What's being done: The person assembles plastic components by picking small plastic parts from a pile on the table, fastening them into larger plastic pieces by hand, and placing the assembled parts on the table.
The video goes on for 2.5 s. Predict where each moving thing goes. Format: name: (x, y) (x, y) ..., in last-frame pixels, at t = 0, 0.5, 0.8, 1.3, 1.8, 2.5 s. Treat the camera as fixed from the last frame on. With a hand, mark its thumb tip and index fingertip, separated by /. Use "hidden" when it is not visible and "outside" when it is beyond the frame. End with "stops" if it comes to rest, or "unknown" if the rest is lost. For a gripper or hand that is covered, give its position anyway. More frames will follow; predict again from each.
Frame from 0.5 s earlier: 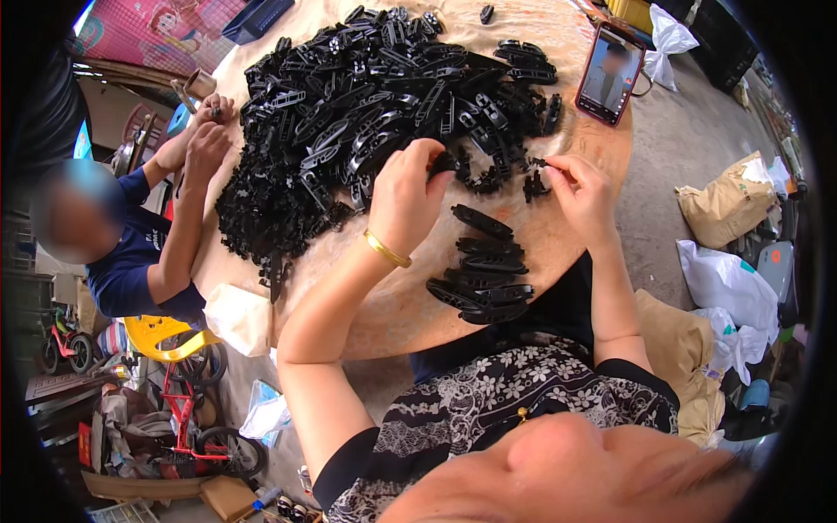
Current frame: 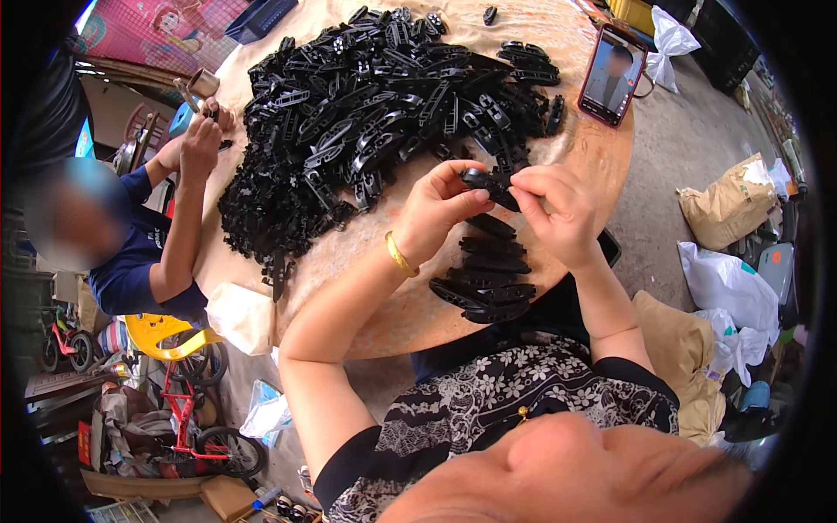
long black plastic clip piece: (492, 186) (486, 187) (481, 213) (487, 203) (486, 207) (501, 211)
left hand: (482, 194)/(481, 168) (484, 184)/(485, 160) (481, 184)/(489, 184) (492, 227)/(494, 192) (487, 225)/(498, 194) (490, 227)/(500, 197)
right hand: (519, 189)/(521, 182) (522, 192)/(524, 187) (515, 221)/(507, 214) (521, 212)/(513, 202) (519, 212)/(510, 202) (508, 223)/(508, 192)

